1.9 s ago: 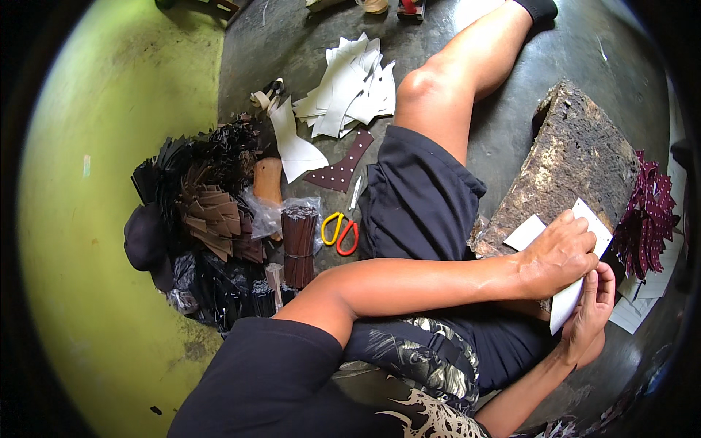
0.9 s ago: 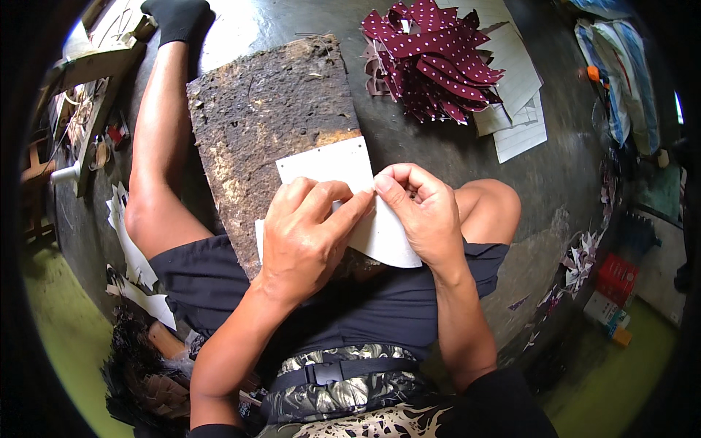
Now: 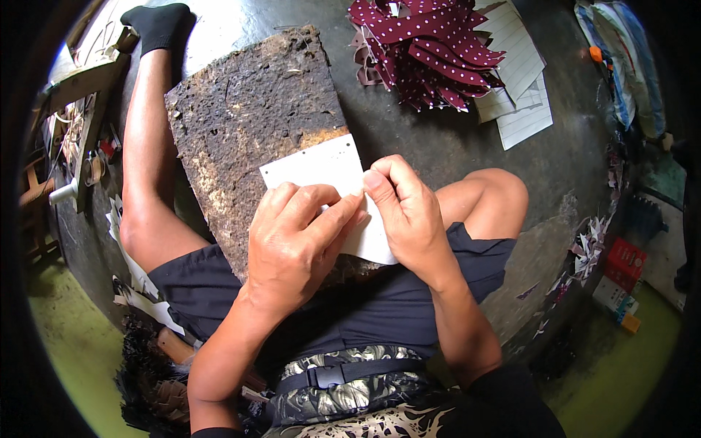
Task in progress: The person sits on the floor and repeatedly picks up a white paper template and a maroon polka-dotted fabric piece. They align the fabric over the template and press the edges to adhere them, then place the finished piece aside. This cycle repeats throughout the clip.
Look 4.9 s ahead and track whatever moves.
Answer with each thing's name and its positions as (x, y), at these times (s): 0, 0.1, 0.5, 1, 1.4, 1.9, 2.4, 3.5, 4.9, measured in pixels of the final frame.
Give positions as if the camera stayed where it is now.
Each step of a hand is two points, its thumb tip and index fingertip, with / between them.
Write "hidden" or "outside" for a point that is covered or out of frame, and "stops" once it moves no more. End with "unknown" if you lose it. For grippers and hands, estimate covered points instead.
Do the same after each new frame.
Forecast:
white-backed polka-dot fabric piece: (370, 239) (369, 238) (375, 230) (375, 218) (377, 210) (376, 207) (377, 202) (448, 164) (251, 231)
left hand: (351, 219)/(358, 194) (350, 221)/(356, 197) (351, 223)/(357, 200) (350, 224)/(356, 201) (352, 228)/(357, 204) (345, 232)/(357, 205) (346, 227)/(356, 201) (401, 223)/(389, 205) (353, 215)/(350, 191)
right hand: (366, 174)/(371, 183) (367, 174)/(368, 184) (369, 167)/(368, 178) (370, 158)/(374, 168) (372, 152)/(377, 160) (373, 149)/(379, 153) (377, 147)/(384, 151) (490, 132)/(476, 137) (365, 197)/(365, 184)

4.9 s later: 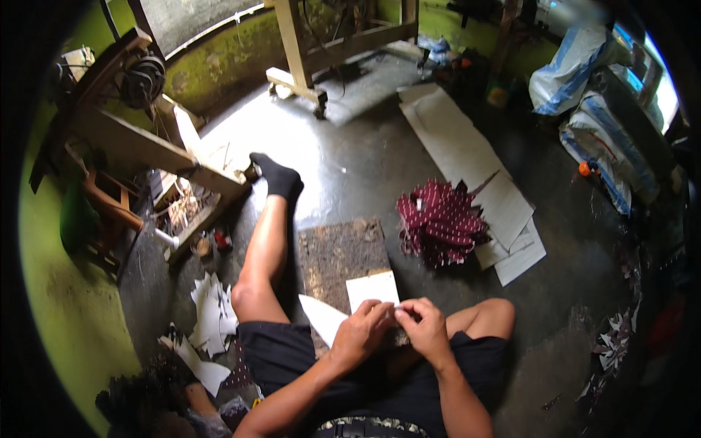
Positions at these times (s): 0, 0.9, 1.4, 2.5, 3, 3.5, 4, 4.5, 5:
white-backed polka-dot fabric piece: (326, 320) (327, 320) (327, 319) (325, 311) (398, 322) (398, 328) (399, 322) (403, 321) (407, 320)
right hand: (398, 311)/(399, 305) (402, 298)/(399, 302) (401, 298)/(398, 306) (402, 288)/(399, 302) (402, 289)/(403, 299) (403, 284)/(406, 291) (400, 297)/(428, 274) stops

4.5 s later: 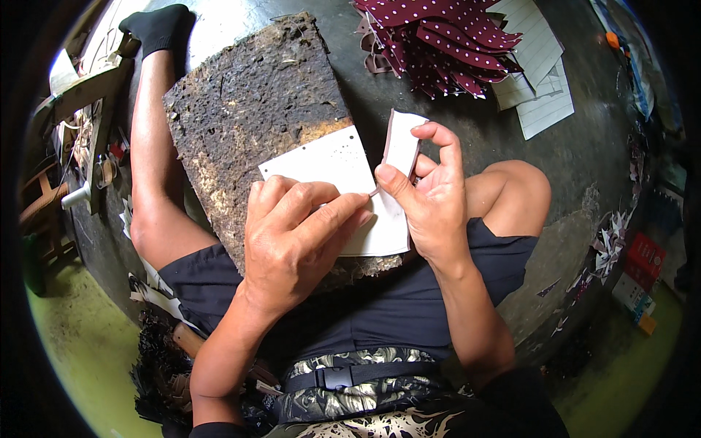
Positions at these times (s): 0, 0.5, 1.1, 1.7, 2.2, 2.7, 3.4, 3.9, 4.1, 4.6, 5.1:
white-backed polka-dot fabric piece: (388, 219) (394, 218) (395, 220) (391, 212) (392, 206) (395, 200) (389, 212) (391, 209) (394, 202) (445, 196) (401, 207)
left hand: (356, 221)/(358, 199) (360, 215)/(359, 199) (355, 221)/(362, 195) (359, 219)/(360, 198) (359, 217)/(359, 199) (363, 216)/(365, 196) (356, 212)/(360, 191) (359, 211)/(360, 194) (361, 212)/(370, 191) (418, 244)/(430, 245) (368, 230)/(375, 227)
right hand: (379, 168)/(413, 127) (382, 175)/(417, 124) (378, 184)/(407, 135) (384, 171)/(411, 143) (384, 169)/(410, 148) (390, 165)/(409, 147) (377, 177)/(380, 180) (381, 175)/(383, 180) (387, 168)/(388, 173) (502, 273)/(480, 245) (424, 228)/(446, 168)

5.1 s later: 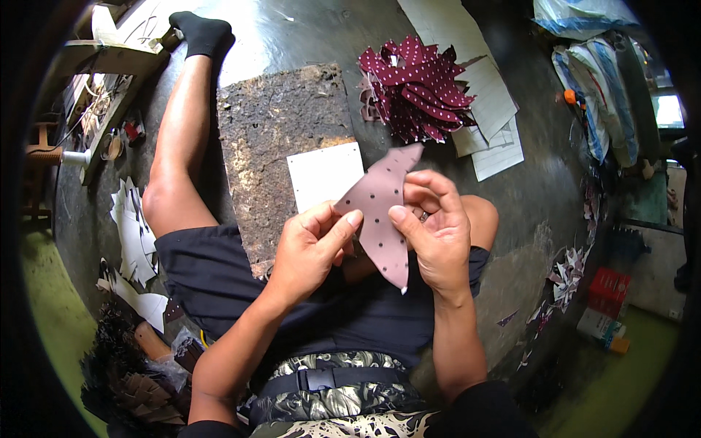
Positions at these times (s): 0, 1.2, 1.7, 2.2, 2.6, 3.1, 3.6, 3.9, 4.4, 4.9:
white-backed polka-dot fabric piece: (380, 210) (426, 76) stops
white-backed polka-dot fabric piece: hidden (148, 239) (167, 237) (327, 223) (327, 241) (259, 227) (242, 226) (336, 230) stops
left hand: (357, 218)/(360, 221) (147, 224)/(133, 232) (153, 259)/(134, 195) (311, 247)/(316, 187) (344, 204)/(350, 176) (354, 200)/(355, 173) (345, 207)/(352, 188) (347, 198)/(356, 178) (344, 207)/(358, 184) (346, 207)/(356, 184)
right hand: (400, 211)/(415, 172) (456, 173)/(459, 161) (427, 181)/(423, 163) (365, 203)/(366, 187) (362, 186)/(361, 176) (360, 190)/(359, 180) (365, 196)/(363, 183) (366, 191)/(362, 180) (366, 177)/(361, 182) (365, 174)/(359, 184)

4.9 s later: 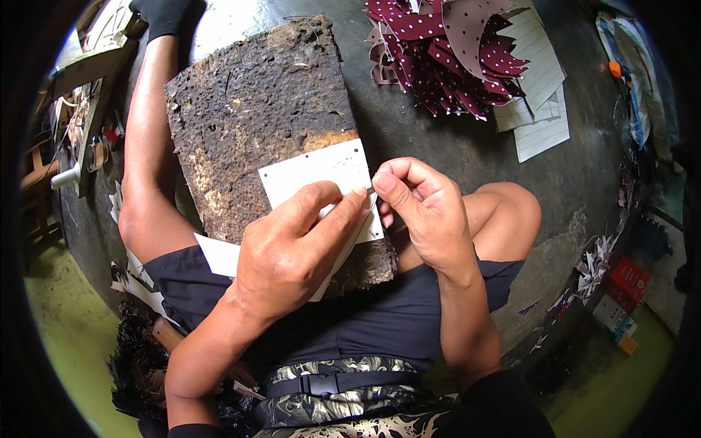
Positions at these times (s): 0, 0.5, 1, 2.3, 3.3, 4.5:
white-backed polka-dot fabric piece: (337, 261) (341, 255) (347, 248) (361, 237) (374, 236) (388, 215)
left hand: (349, 221)/(361, 195) (350, 216)/(358, 190) (350, 215)/(354, 195) (349, 215)/(350, 198) (350, 222)/(351, 206) (357, 222)/(358, 206)
right hand: (376, 174)/(369, 183) (370, 174)/(367, 185) (380, 166)/(369, 180) (369, 175)/(370, 186) (370, 161)/(377, 173) (377, 179)/(431, 131)

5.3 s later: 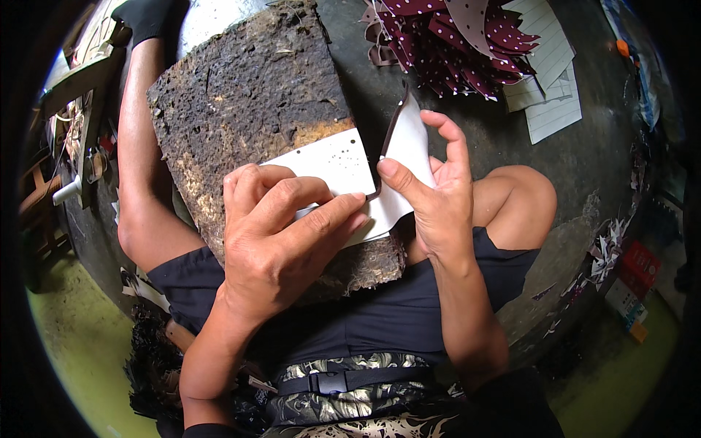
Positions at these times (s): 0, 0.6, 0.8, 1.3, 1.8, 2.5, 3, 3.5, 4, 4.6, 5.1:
white-backed polka-dot fabric piece: (392, 199) (394, 193) (397, 189) (401, 194) (399, 202) (394, 343) (367, 207) (373, 211) (378, 208) (373, 211) (375, 204)
left hand: (348, 222)/(356, 198) (346, 221)/(354, 195) (350, 218)/(354, 196) (361, 216)/(362, 194) (371, 205)/(374, 176) (368, 337)/(371, 301) (354, 205)/(354, 184) (362, 207)/(364, 190) (357, 211)/(360, 194) (354, 215)/(352, 198) (349, 219)/(352, 199)
right hand: (379, 163)/(418, 113) (381, 159)/(415, 121) (386, 157)/(420, 121) (404, 151)/(430, 121) (389, 165)/(400, 159) (416, 348)/(415, 237) (377, 190)/(375, 178) (383, 181)/(379, 171) (374, 168)/(371, 175) (373, 161)/(370, 176) (377, 153)/(375, 169)

